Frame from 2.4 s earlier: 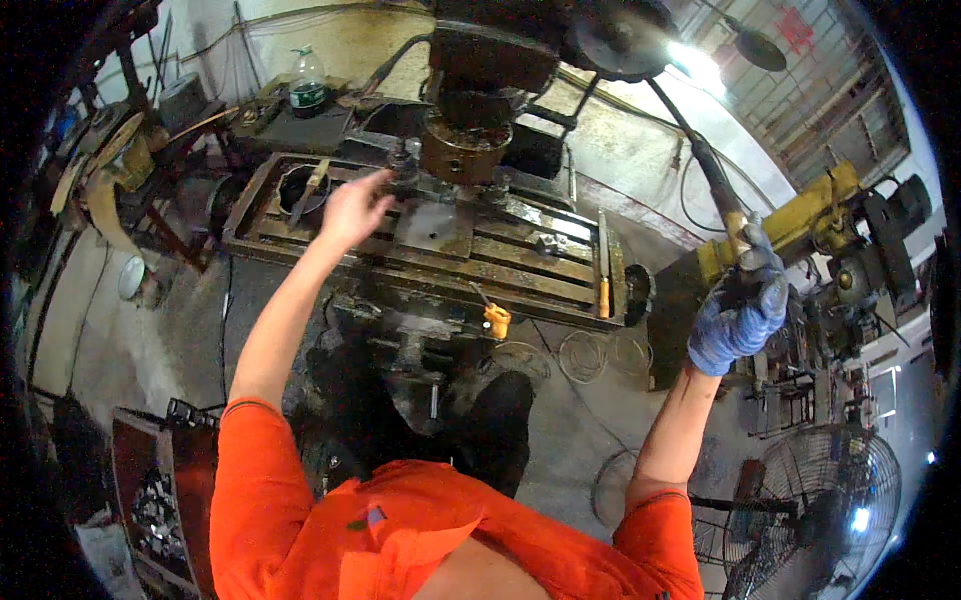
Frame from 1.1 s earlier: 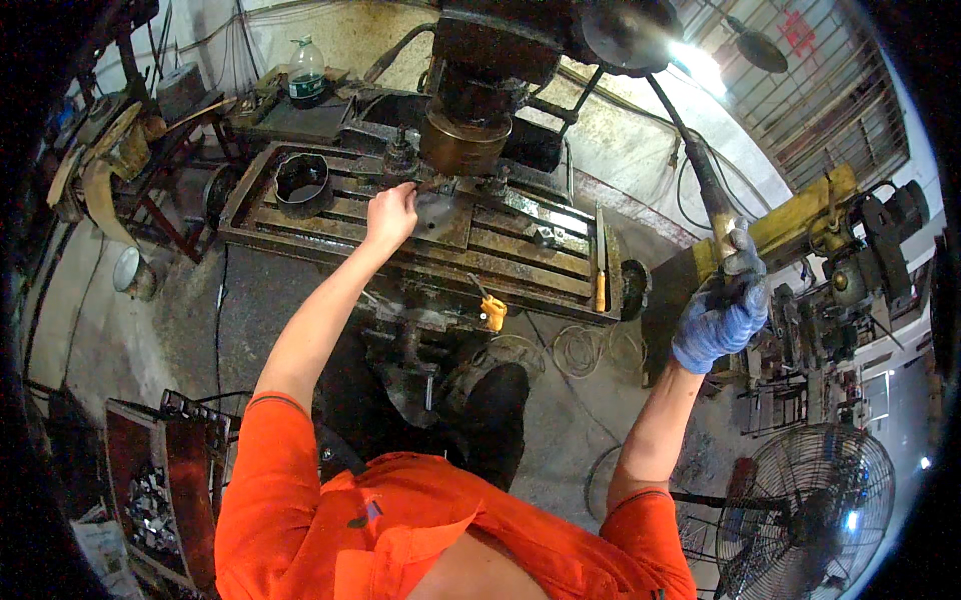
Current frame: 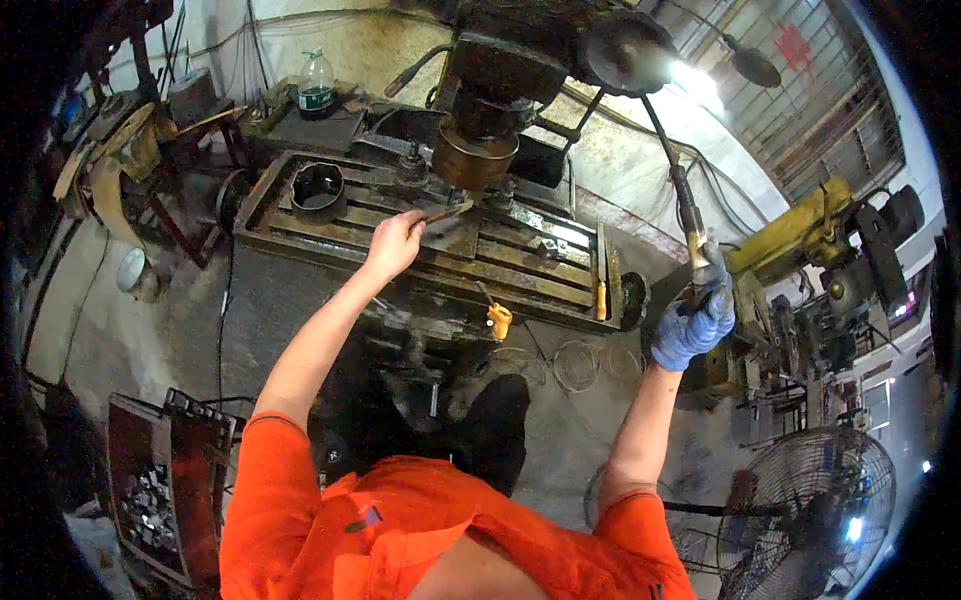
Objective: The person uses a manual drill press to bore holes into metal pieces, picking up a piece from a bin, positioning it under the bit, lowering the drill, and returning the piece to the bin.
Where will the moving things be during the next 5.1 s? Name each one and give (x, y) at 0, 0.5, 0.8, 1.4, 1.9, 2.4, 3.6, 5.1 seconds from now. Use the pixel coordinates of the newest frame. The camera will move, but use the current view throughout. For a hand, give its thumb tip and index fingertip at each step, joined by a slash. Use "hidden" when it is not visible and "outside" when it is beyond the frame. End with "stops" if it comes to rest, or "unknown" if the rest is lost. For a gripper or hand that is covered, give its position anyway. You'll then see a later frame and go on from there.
wooden-handled oil brush: (443, 214) (444, 209) (442, 207) (448, 199) (381, 190) (325, 180) (318, 188) (318, 188)
long drill press feed lever: (685, 202) (709, 196) (722, 188) hidden hidden (783, 104) stops
yellow air blow gun: (497, 316) (497, 316) (497, 316) (497, 316) (497, 316) (498, 315) (463, 220) (404, 394)
left hand: (421, 223)/(420, 214) (420, 216)/(416, 208) (416, 215)/(411, 208) (423, 202)/(422, 196) (360, 200)/(360, 194) (318, 205)/(313, 192) (280, 289)/(276, 281) (127, 493)/(118, 489)
right hand: (726, 289)/(711, 253) (741, 271)/(738, 243) (767, 261)/(759, 236) (808, 145)/(823, 152) (756, 245)/(787, 229) (488, 333)/(492, 330) (469, 247)/(481, 247) (417, 420)/(430, 410)

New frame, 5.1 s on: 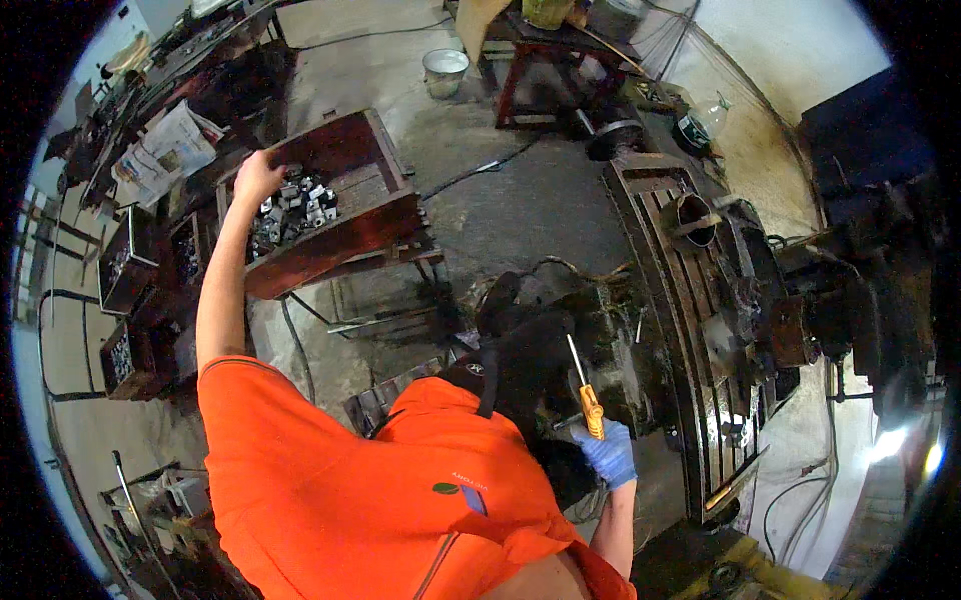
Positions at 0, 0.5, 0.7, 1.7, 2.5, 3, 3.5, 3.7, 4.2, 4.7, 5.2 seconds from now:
yellow air blow gun: (590, 406) (585, 403) (587, 406) (590, 413) (637, 428) (730, 441) (682, 425) (673, 433) stops
small metal block: hidden (294, 174) (295, 174) (319, 143) (639, 347) (698, 333) (725, 344) (738, 349) (745, 343) (745, 332) (744, 332)
left hand: (286, 169)/(281, 156) (301, 183)/(286, 181) (298, 186)/(285, 180) (344, 151)/(331, 151) (633, 345)/(629, 344) (680, 329)/(687, 320) (706, 337)/(714, 329) (719, 338)/(726, 331) (728, 339)/(736, 334) (731, 333)/(739, 318) (732, 334)/(737, 319)
right hand: (574, 430)/(584, 434) (566, 425)/(583, 426) (568, 428)/(583, 427) (566, 430)/(579, 421) (612, 439)/(616, 455) (706, 437)/(707, 438) (662, 419)/(666, 422) (654, 430)/(658, 434) (653, 488)/(653, 486) (829, 555)/(836, 548) unknown

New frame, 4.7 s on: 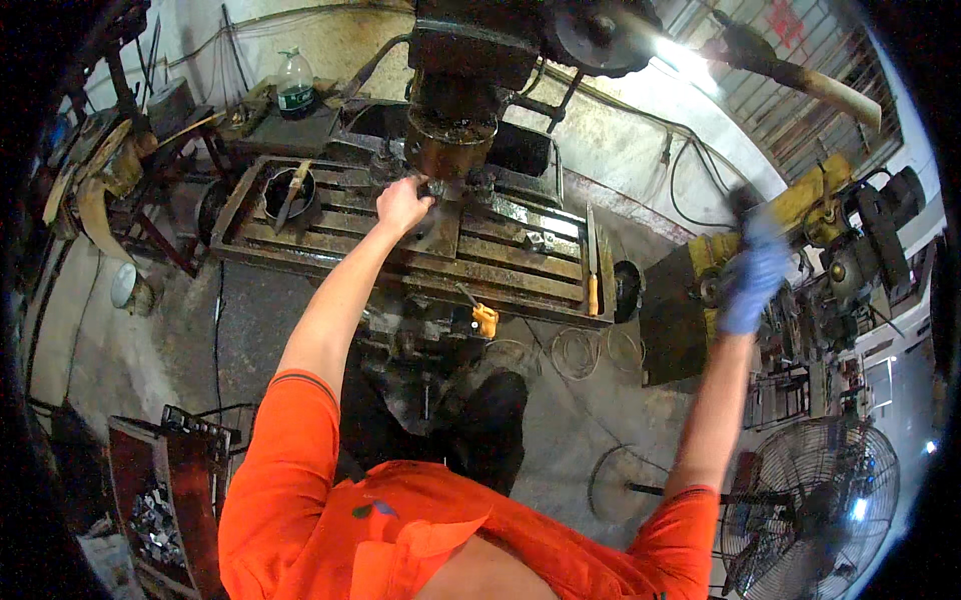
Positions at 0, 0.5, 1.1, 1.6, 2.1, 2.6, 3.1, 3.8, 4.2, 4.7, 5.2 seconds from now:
long drill press feed lever: (781, 72) (734, 145) (716, 166) (708, 177) (699, 183) (678, 198) (681, 203) (694, 186) (704, 173) (776, 119) (794, 102)
small metal block: hidden hidden hidden hidden hidden hidden hidden hidden (91, 441) (115, 330) (133, 336)
left hand: (430, 200)/(424, 181) (432, 200)/(423, 184) (435, 198)/(419, 192) (428, 198)/(417, 187) (348, 243)/(350, 224) (167, 334)/(165, 321) (139, 483)/(130, 480) (156, 478)/(153, 475) (93, 450)/(91, 438) (102, 329)/(109, 324) (121, 327)/(127, 331)
right hand: (755, 219)/(754, 202) (833, 244)/(809, 211) (798, 257)/(761, 231) (780, 274)/(746, 244) (759, 283)/(728, 254) (700, 263)/(707, 247) (708, 248)/(721, 250) (729, 246)/(739, 242) (765, 248)/(767, 242) (841, 187)/(861, 169) (489, 329)/(493, 329)

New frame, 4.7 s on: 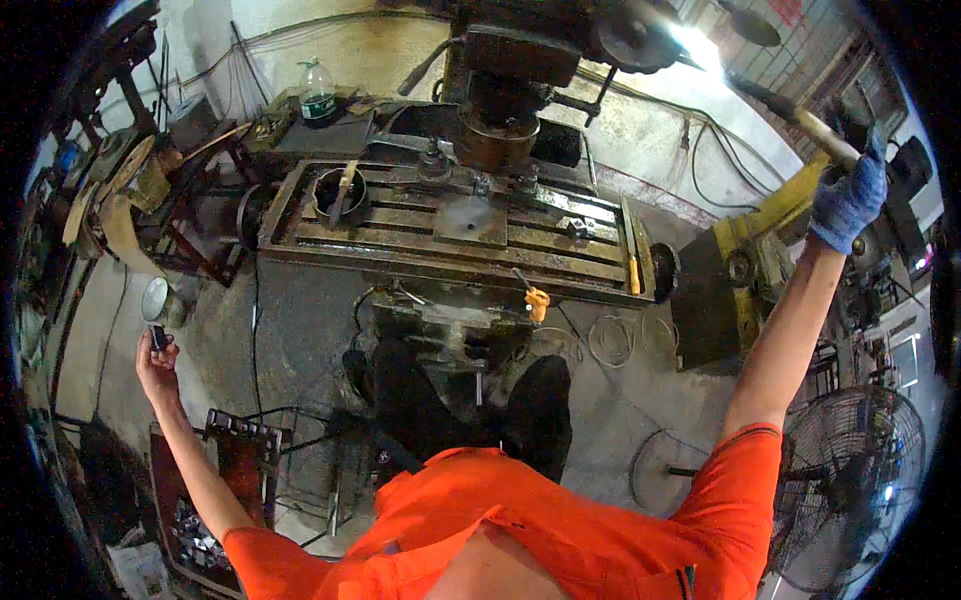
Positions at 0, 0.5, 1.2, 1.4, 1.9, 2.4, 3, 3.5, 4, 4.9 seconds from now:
long drill press feed lever: (781, 106) (794, 91) (794, 91) (794, 91) (794, 91) (794, 91) (794, 91) (794, 91) (794, 91) (738, 143)
yellow air blow gun: (536, 301) (539, 301) (524, 250) (498, 213) (468, 330) (487, 342) (538, 237) (535, 298) stops
small metal block: (158, 337) (178, 342) (197, 351) (197, 350) (265, 332) (406, 300) (457, 211) (464, 206) (482, 186) (474, 186)
left hand: (144, 336)/(151, 332) (164, 334)/(171, 337) (185, 347)/(187, 344) (185, 348)/(185, 347) (279, 332)/(273, 328) (405, 312)/(403, 303) (455, 220)/(456, 209) (462, 215)/(462, 203) (477, 198)/(465, 185) (474, 195)/(457, 190)
right hand: (842, 158)/(858, 141) (534, 316)/(537, 316) (532, 273)/(546, 273) (512, 235)/(517, 232) (475, 352)/(502, 343) (484, 369)/(516, 368) (531, 262)/(549, 263) (529, 312)/(540, 303) (632, 301)/(640, 287) (804, 223)/(783, 212)

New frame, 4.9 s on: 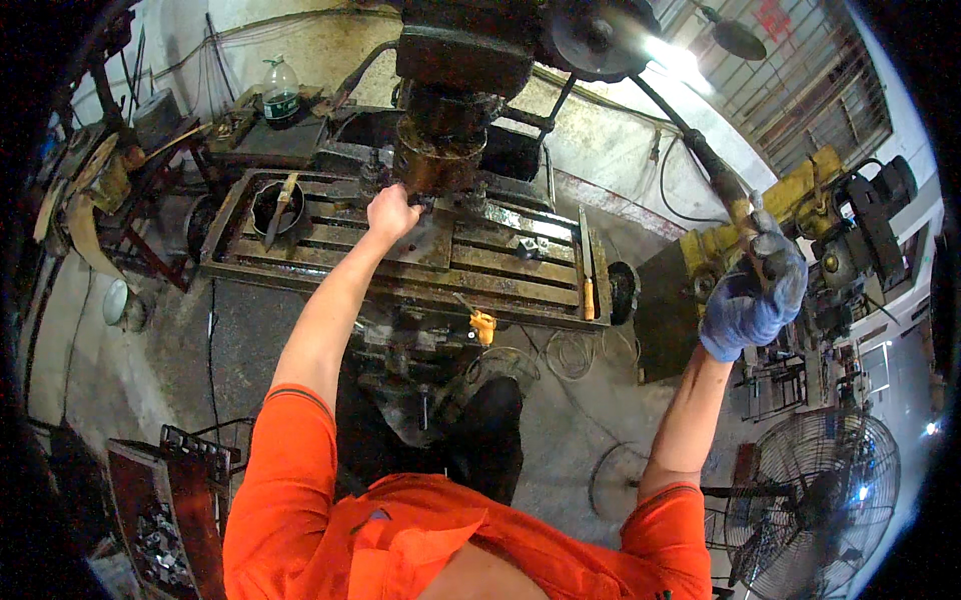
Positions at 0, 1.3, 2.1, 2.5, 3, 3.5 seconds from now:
wooden-handled oil brush: (281, 207) (281, 205) (402, 206) (401, 207) (293, 185) (280, 203)
long drill press feed lever: (716, 169) (702, 185) (700, 183) (690, 192) (675, 202) (674, 197)
left hand: (419, 209)/(401, 204) (289, 217)/(275, 189) (389, 207)/(388, 201) (388, 217)/(387, 211) (275, 208)/(274, 197) (273, 242)/(269, 216)
right hand: (786, 264)/(761, 247) (765, 276)/(737, 251) (766, 284)/(735, 255) (749, 288)/(722, 251) (725, 294)/(700, 258) (723, 292)/(699, 254)

